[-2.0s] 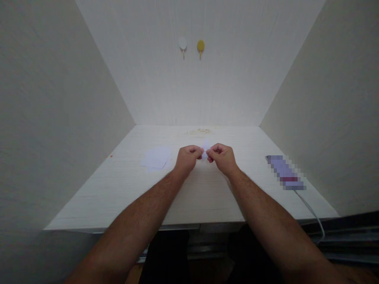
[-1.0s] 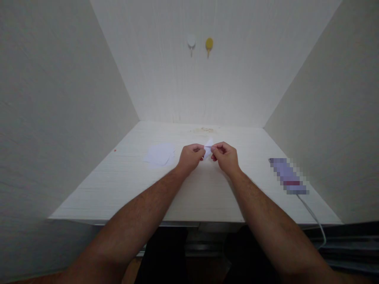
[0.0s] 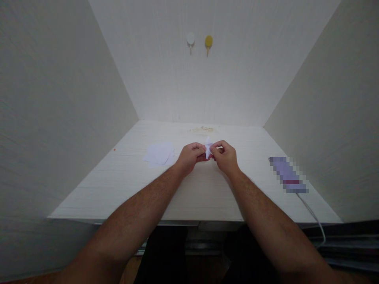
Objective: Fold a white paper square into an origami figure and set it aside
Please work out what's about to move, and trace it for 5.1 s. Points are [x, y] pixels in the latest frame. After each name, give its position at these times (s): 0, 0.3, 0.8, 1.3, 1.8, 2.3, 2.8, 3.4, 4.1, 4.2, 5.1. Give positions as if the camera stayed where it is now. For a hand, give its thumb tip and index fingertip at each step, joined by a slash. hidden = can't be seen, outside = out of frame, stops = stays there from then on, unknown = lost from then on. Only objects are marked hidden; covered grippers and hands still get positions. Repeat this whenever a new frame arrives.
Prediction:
left hand: [208, 148]/[205, 150] [205, 146]/[202, 148] [205, 144]/[201, 146] [208, 147]/[204, 148] [207, 148]/[203, 146] [205, 149]/[206, 143] [205, 145]/[204, 144] [202, 143]/[201, 142] [206, 148]/[203, 141] [206, 148]/[202, 141] [209, 152]/[207, 142]
right hand: [210, 147]/[213, 148] [204, 154]/[208, 146] [203, 157]/[207, 145] [207, 152]/[210, 146] [211, 152]/[213, 146] [214, 152]/[212, 144] [207, 152]/[209, 149] stops

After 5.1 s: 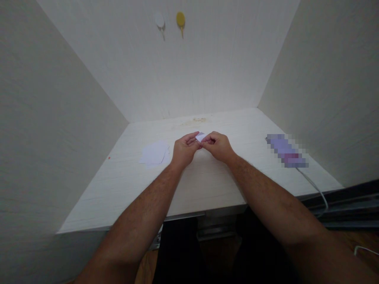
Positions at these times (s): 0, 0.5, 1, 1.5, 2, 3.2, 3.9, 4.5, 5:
folded white origami paper: [200, 138] [200, 139] [198, 143] [199, 143] [199, 143] [197, 145] [200, 143] stops
left hand: [203, 143]/[199, 133] [200, 144]/[200, 134] [196, 146]/[200, 141] [198, 145]/[200, 142] [197, 145]/[198, 142] [196, 147]/[196, 139] [199, 149]/[200, 135] stops

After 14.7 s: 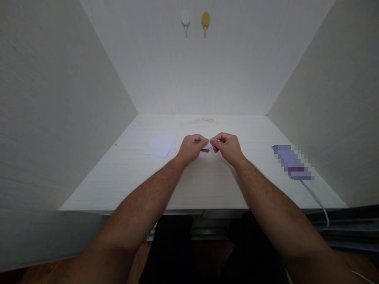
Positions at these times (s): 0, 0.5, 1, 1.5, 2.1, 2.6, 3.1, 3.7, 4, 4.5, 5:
left hand: [212, 140]/[208, 144] [212, 147]/[207, 149] [212, 147]/[209, 148] [209, 146]/[207, 138] [207, 142]/[204, 137] [208, 143]/[206, 138] [209, 139]/[206, 138] [208, 141]/[207, 138] [209, 139]/[206, 140] [211, 144]/[207, 145] [206, 136]/[200, 144]
right hand: [210, 140]/[213, 143] [209, 144]/[210, 146] [210, 143]/[212, 145] [210, 141]/[212, 141] [211, 140]/[210, 142] [211, 141]/[210, 143] [211, 141]/[211, 144] [212, 140]/[211, 144] [209, 142]/[210, 143] [210, 142]/[212, 146] [207, 147]/[211, 149]

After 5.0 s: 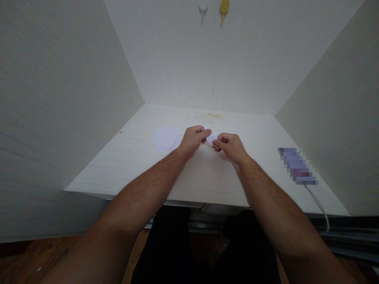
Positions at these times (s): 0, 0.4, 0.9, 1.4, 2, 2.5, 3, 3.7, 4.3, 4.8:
left hand: [212, 131]/[206, 138] [210, 129]/[206, 134] [216, 135]/[208, 139] [212, 133]/[205, 139] [210, 132]/[204, 137] [213, 136]/[209, 136] [215, 138]/[212, 137] stops
right hand: [212, 142]/[216, 144] [212, 142]/[216, 145] [211, 139]/[216, 145] [211, 138]/[213, 145] [212, 140]/[214, 147] [217, 136]/[215, 134] [217, 137]/[215, 137] [216, 139]/[215, 141] [215, 138]/[215, 141] [213, 139]/[212, 142]

